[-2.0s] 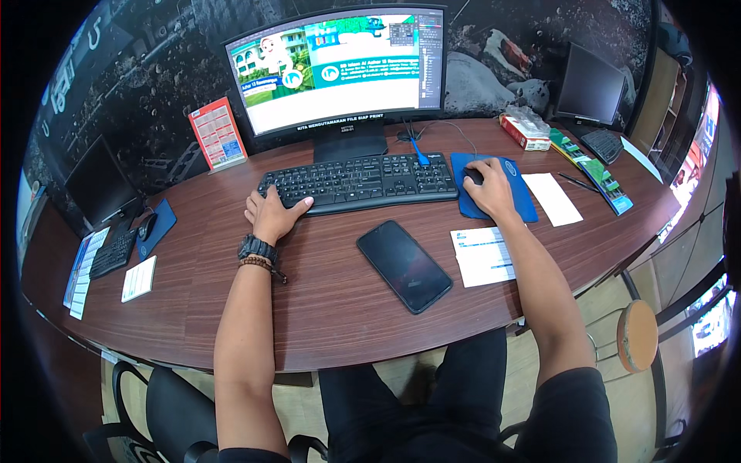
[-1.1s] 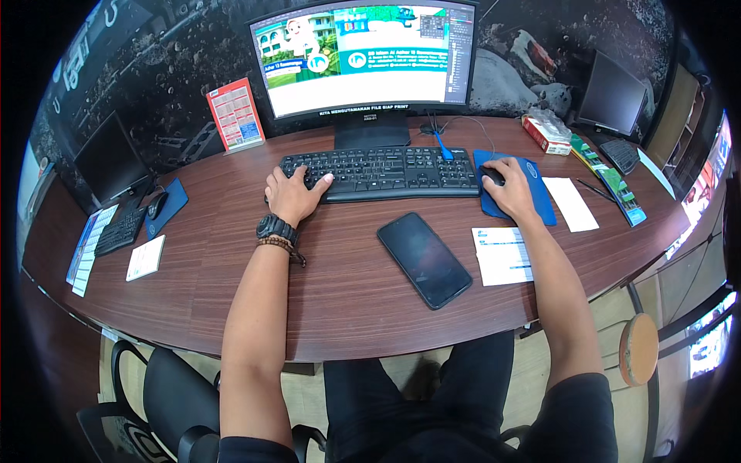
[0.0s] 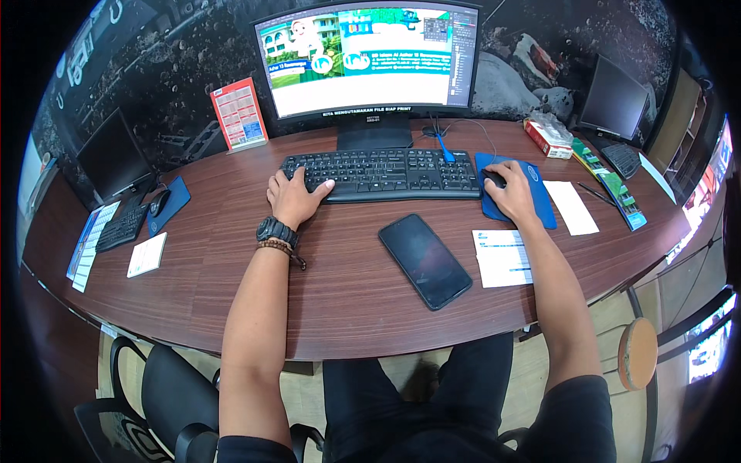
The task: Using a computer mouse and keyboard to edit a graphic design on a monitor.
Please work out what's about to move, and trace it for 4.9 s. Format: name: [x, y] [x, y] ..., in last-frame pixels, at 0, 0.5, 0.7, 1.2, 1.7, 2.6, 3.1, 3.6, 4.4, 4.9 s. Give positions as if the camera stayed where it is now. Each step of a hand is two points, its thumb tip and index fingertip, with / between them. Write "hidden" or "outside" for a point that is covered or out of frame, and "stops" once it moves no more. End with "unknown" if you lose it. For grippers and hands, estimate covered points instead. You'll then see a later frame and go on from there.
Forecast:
left hand: [331, 184]/[299, 169] [330, 184]/[299, 170] [331, 184]/[299, 170] [330, 184]/[299, 170] [346, 181]/[319, 170] [317, 179]/[289, 192] stops

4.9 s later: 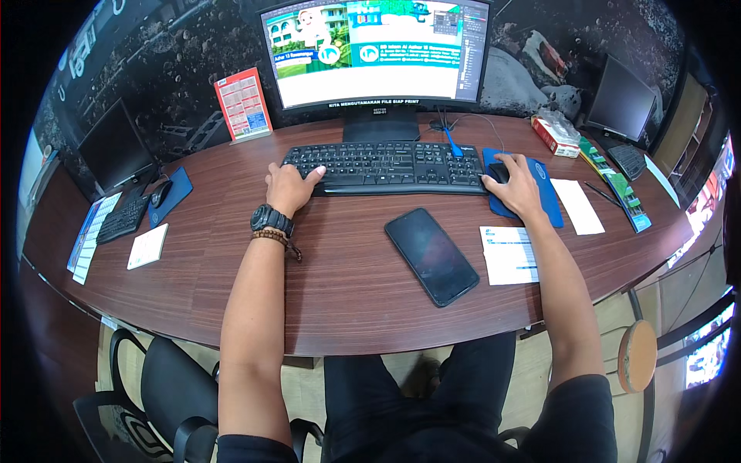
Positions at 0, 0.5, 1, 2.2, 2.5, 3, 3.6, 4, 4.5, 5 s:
left hand: [323, 172]/[293, 182] [323, 175]/[295, 172] [323, 176]/[295, 173] [333, 182]/[292, 172] [335, 180]/[302, 170] [331, 181]/[300, 169] [341, 190]/[316, 161] [360, 206]/[344, 166] [350, 188]/[327, 153] [336, 183]/[305, 155]

